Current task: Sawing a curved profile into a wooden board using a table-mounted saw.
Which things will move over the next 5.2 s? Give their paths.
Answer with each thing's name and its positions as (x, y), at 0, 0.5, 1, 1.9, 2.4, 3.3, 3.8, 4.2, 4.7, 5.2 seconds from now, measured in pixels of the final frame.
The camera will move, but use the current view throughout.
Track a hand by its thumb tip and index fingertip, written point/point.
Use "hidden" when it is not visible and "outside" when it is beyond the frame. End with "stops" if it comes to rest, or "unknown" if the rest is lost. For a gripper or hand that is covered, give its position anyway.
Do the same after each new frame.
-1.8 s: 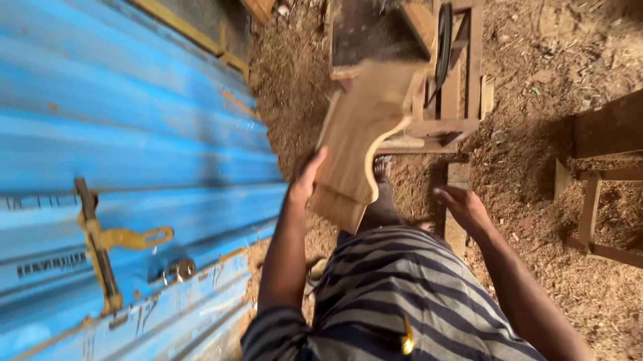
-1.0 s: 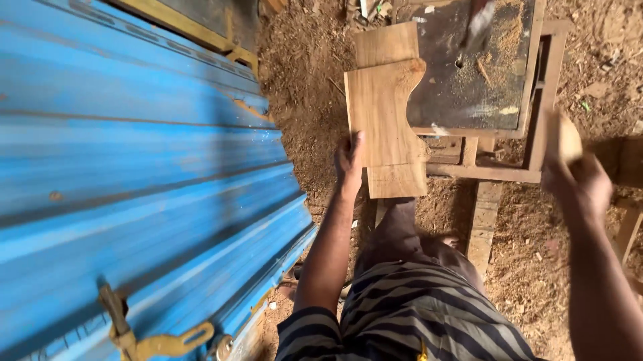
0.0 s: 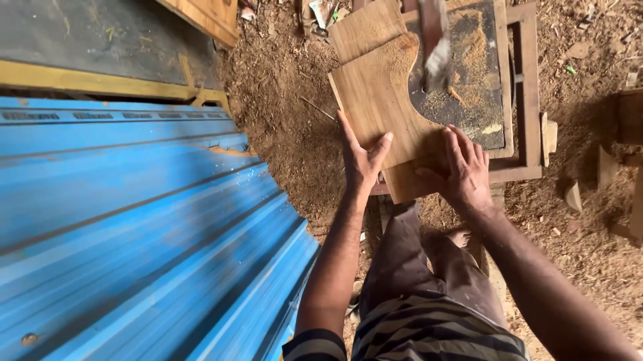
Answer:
stacked wooden boards with curved cutout: (380, 102) (386, 94) (383, 93) (381, 97) (375, 95) (378, 96) (380, 90) (383, 89) (387, 89) (393, 93)
left hand: (390, 136)/(337, 112) (395, 128)/(340, 101) (395, 125)/(340, 99) (391, 122)/(339, 91) (380, 123)/(323, 92) (381, 128)/(328, 91) (388, 125)/(339, 88) (387, 123)/(339, 86) (389, 122)/(342, 79) (391, 120)/(345, 72)
right hand: (420, 174)/(449, 129) (425, 159)/(453, 123) (429, 154)/(454, 119) (423, 153)/(448, 116) (411, 155)/(433, 123) (410, 159)/(435, 128) (418, 157)/(446, 128) (419, 156)/(445, 128) (416, 158)/(445, 131) (412, 162)/(442, 133)

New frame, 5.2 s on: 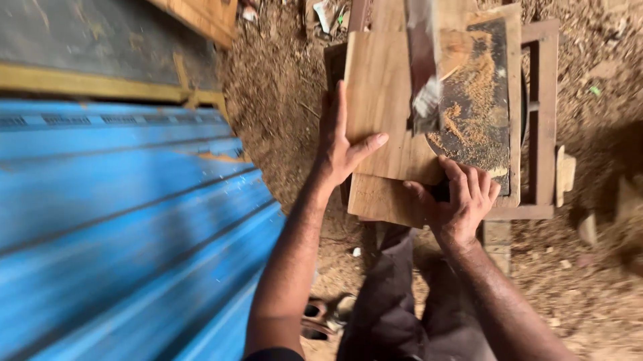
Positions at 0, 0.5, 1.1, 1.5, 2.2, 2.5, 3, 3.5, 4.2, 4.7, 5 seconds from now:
stacked wooden boards with curved cutout: (390, 108) (382, 99) (390, 94) (384, 93) (383, 93) (381, 93) (378, 95) (384, 94) (379, 87) (374, 90) (374, 90)
left hand: (386, 139)/(338, 81) (379, 135)/(326, 80) (374, 126)/(328, 99) (358, 120)/(324, 104) (361, 120)/(326, 101) (362, 120)/(329, 100) (364, 118)/(331, 97) (371, 116)/(341, 92) (354, 113)/(321, 93) stops
right hand: (406, 187)/(442, 158) (396, 182)/(432, 155) (443, 66)/(462, 16) (464, 46)/(433, 20) (455, 46)/(444, 15) (455, 48)/(441, 18) (427, 63)/(437, 16) (430, 75)/(449, 19) (462, 37)/(444, 20) (456, 42)/(440, 21) (465, 33)/(439, 20)

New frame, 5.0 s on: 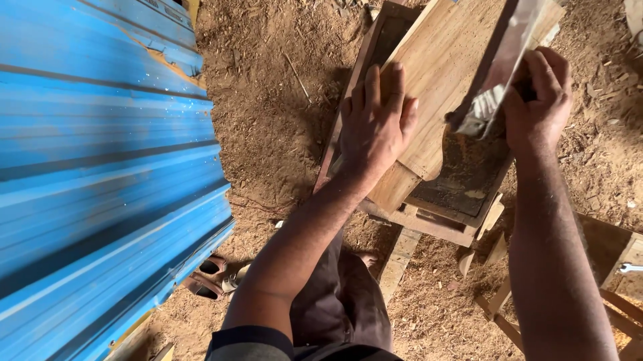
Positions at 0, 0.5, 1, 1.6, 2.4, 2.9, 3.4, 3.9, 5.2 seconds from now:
stacked wooden boards with curved cutout: (437, 88) (448, 95) (455, 92) (455, 91) (443, 86) (443, 93) (446, 88) (452, 88) (453, 92)
left hand: (414, 102)/(393, 63) (429, 107)/(412, 70) (435, 115)/(425, 77) (437, 109)/(426, 71) (419, 95)/(399, 56) (420, 98)/(401, 60) (431, 108)/(420, 69) (425, 107)/(418, 70) (434, 98)/(422, 59)
right hand: (538, 78)/(526, 54) (510, 96)/(541, 60) (502, 102)/(543, 59) (500, 107)/(542, 63) (549, 68)/(536, 55) (535, 80)/(535, 60) (505, 91)/(537, 58) (505, 99)/(552, 57) (506, 101)/(541, 69)

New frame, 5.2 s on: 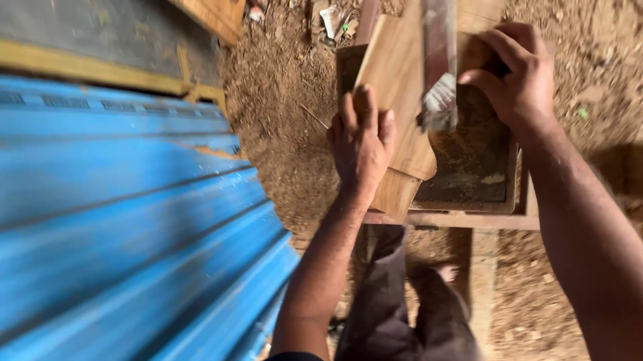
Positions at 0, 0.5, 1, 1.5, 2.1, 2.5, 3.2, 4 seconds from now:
left hand: (388, 112)/(361, 86) (377, 109)/(347, 86) (380, 113)/(350, 88) (383, 114)/(355, 89) (391, 121)/(370, 93) (390, 127)/(371, 96) (392, 126)/(373, 96) (385, 109)/(359, 80)
right hand: (463, 83)/(481, 43) (483, 59)/(472, 45) (493, 48)/(474, 47) (507, 56)/(491, 45) (458, 89)/(482, 48) (459, 87)/(483, 40) (464, 89)/(486, 42) (458, 81)/(479, 40)

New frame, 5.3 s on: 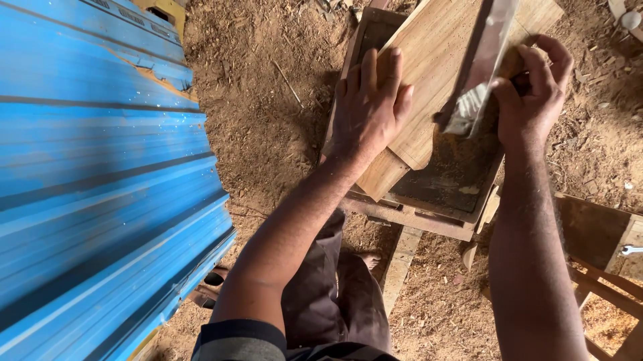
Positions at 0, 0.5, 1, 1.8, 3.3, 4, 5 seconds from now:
stacked wooden boards with curved cutout: (438, 78) (442, 85) (450, 79) (460, 80) (416, 249) (494, 277) (486, 266)
left hand: (408, 88)/(393, 48) (418, 96)/(408, 59) (422, 93)/(417, 53) (417, 91)/(419, 52) (391, 249)/(391, 194) (413, 308)/(397, 297) (457, 316)/(451, 249)
right hand: (514, 82)/(513, 59) (490, 92)/(523, 67) (495, 94)/(533, 70) (498, 106)/(537, 78) (509, 290)/(494, 268) (536, 360)/outside (509, 335)/(459, 296)

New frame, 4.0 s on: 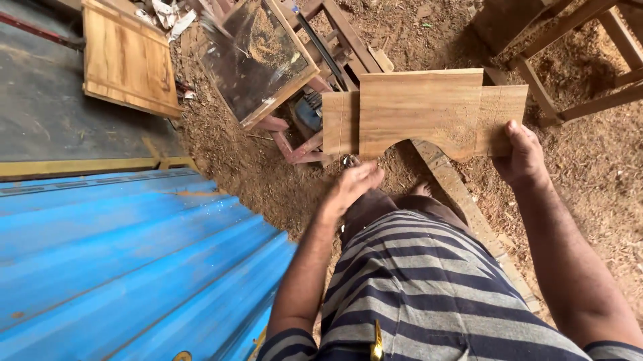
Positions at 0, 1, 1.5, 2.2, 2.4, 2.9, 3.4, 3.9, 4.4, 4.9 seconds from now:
stacked wooden boards with curved cutout: (422, 112) (408, 112) (417, 106) (366, 85) (360, 71) (336, 66) (311, 67) stops
left hand: (384, 181)/(382, 188) (394, 152)/(381, 128) (387, 164)/(378, 144) (349, 153)/(343, 136) (351, 135)/(330, 128) (339, 125)/(304, 114) (328, 122)/(293, 116) (318, 119)/(288, 114) stops
right hand: (511, 124)/(516, 143) (484, 132)/(448, 151) (445, 109)/(440, 98) (389, 81)/(387, 73) (375, 76)/(388, 51) (346, 67)/(367, 19) (315, 56)/(309, 20) (306, 51)/(303, 17) stops

